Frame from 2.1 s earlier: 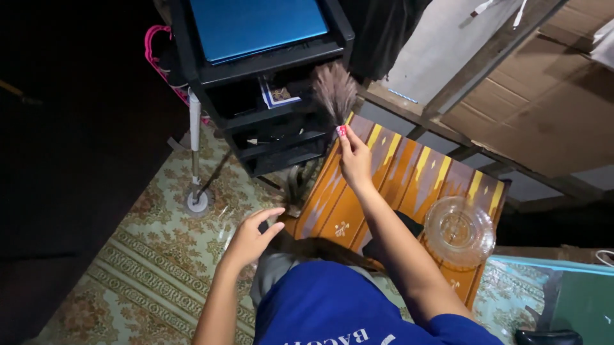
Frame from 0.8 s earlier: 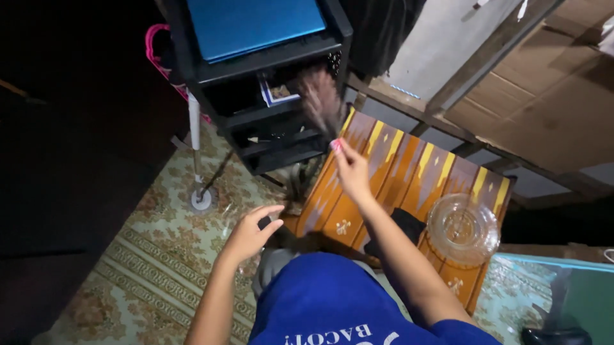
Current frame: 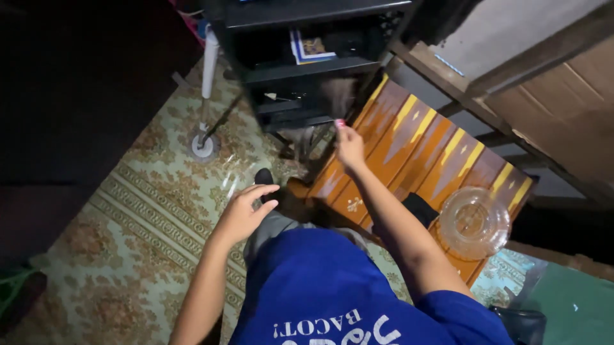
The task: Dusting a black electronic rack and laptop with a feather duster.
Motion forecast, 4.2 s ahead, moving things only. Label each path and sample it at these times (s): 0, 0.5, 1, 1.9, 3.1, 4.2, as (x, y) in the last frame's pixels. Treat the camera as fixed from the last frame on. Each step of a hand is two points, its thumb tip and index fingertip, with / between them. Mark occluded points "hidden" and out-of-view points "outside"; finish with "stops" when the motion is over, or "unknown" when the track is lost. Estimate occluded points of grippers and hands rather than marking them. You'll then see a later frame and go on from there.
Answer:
brown feather duster with red handle: (339, 105) (326, 119) (336, 137) (351, 110) (342, 114) (319, 103)
left hand: (274, 202)/(276, 187) (264, 196)/(266, 181) (292, 192)/(295, 178) (279, 202)/(281, 186) (277, 194)/(279, 179) (264, 196)/(265, 182)
right hand: (338, 126)/(332, 132) (333, 144)/(336, 144) (350, 171)/(351, 168) (352, 133)/(352, 134) (340, 136)/(338, 139) (322, 117)/(318, 121)

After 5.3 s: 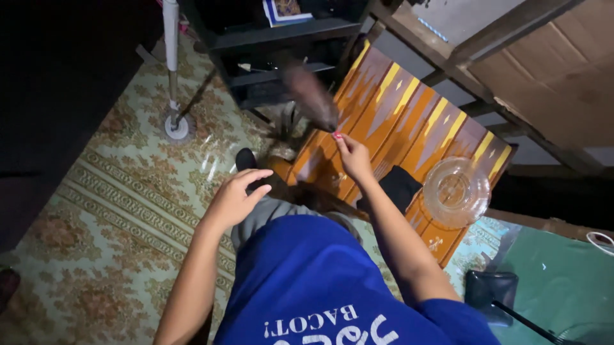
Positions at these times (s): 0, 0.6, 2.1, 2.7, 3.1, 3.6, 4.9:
brown feather duster with red handle: (317, 103) outside outside outside outside (304, 45) (299, 47)
left hand: (267, 185)/(269, 170) (266, 174)/(267, 157) (254, 89)/(247, 51) (241, 130)/(217, 84) (248, 140)/(230, 98) (255, 155)/(245, 121) (227, 184)/(220, 159)
right hand: (337, 137)/(338, 133) (393, 76)/(413, 35) (353, 58)/(355, 28) (338, 47)/(335, 17) (368, 64)/(370, 34) (356, 139)/(354, 114) (307, 95)/(301, 99)

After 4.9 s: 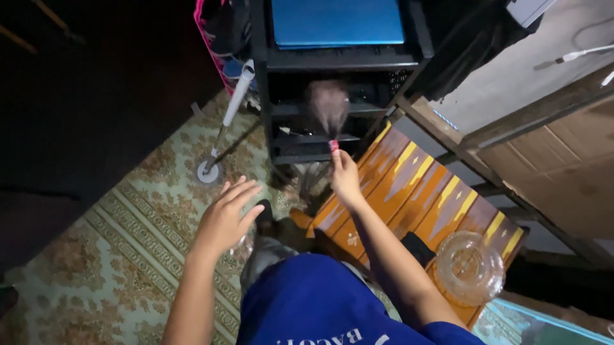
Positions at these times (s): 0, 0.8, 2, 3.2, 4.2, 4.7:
brown feather duster with red handle: (330, 115) (315, 113) (343, 103) (308, 108) (326, 117) (381, 142)
left hand: (262, 208)/(259, 187) (277, 200)/(278, 181) (289, 203)/(289, 185) (281, 204)/(282, 187) (283, 206)/(285, 188) (283, 209)/(284, 194)
right hand: (332, 151)/(326, 154) (338, 153)/(330, 151) (364, 139)/(356, 140) (324, 140)/(319, 140) (348, 162)/(346, 156) (382, 174)/(377, 178)

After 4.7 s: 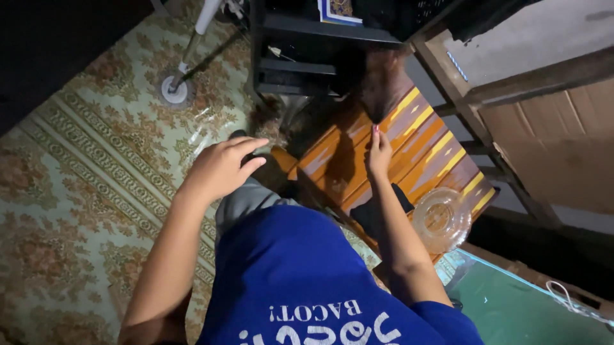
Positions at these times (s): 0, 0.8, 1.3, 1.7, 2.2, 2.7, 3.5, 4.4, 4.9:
brown feather duster with red handle: (382, 93) (297, 83) (325, 118) (376, 165) (374, 171) (341, 183) (298, 197) (305, 188) (316, 163)
left hand: (263, 160)/(265, 141) (247, 166)/(248, 147) (259, 164)/(263, 145) (274, 180)/(281, 163) (271, 199)/(281, 182) (254, 208)/(268, 191) (225, 244)/(234, 233) (257, 201)/(265, 183) (279, 198)/(282, 178)
right hand: (374, 129)/(367, 133) (311, 109)/(306, 120) (338, 156)/(335, 156) (358, 201)/(347, 203) (350, 192)/(338, 194) (313, 216)/(308, 217) (265, 233)/(258, 228) (325, 306)/(332, 295) (329, 308)/(333, 296)

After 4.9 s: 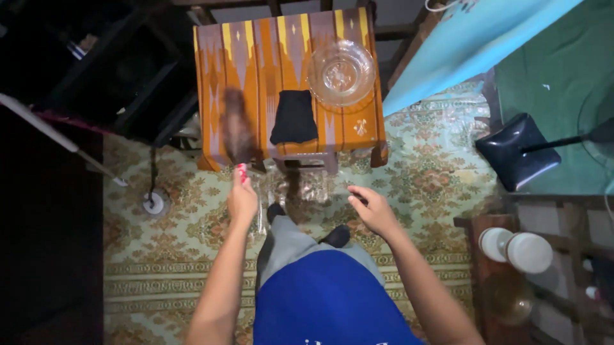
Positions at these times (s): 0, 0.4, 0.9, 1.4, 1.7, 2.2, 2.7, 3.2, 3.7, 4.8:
brown feather duster with red handle: (238, 136) (266, 117) (243, 84) (264, 96) (257, 124) (225, 186) (257, 176) (225, 131) (235, 90) (261, 111)
left hand: (247, 179)/(236, 168) (257, 160)/(249, 145) (254, 129)/(244, 117) (251, 141)/(241, 127) (249, 174)/(239, 159) (240, 236)/(229, 221) (244, 225)/(235, 208) (226, 176)/(216, 164) (232, 133)/(225, 121) (264, 161)/(256, 148)
right hand: (352, 199)/(351, 189) (349, 179)/(350, 169) (331, 156)/(334, 147) (329, 168)/(330, 158) (339, 195)/(340, 184) (341, 231)/(341, 219) (338, 227)/(338, 215) (332, 201)/(333, 190) (327, 174)/(330, 163) (313, 182)/(312, 174)

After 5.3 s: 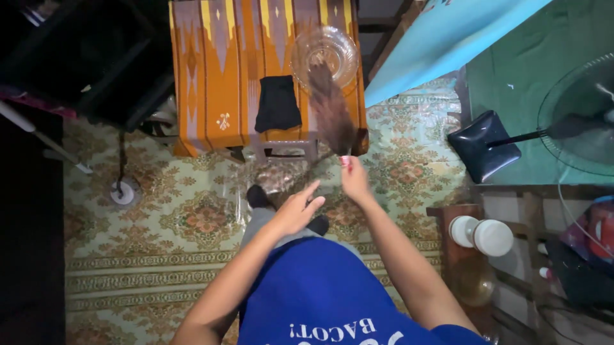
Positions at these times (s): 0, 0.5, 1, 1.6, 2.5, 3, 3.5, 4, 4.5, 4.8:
brown feather duster with red handle: (334, 120) (309, 127) (232, 111) (124, 82) (62, 46) (97, 28) outside outside outside outside
left hand: (320, 199)/(316, 179) (271, 200)/(269, 185) (208, 225)/(207, 212) (179, 220)/(179, 208) (175, 178)/(171, 168) (13, 107)/(7, 95) outside outside outside outside
right hand: (343, 163)/(343, 161) (330, 163)/(336, 167) (260, 146)/(270, 150) (158, 87)/(168, 85) (113, 54)/(118, 53) (172, 24)/(164, 16) (87, 12)/outside (31, 27)/outside (48, 22)/outside outside

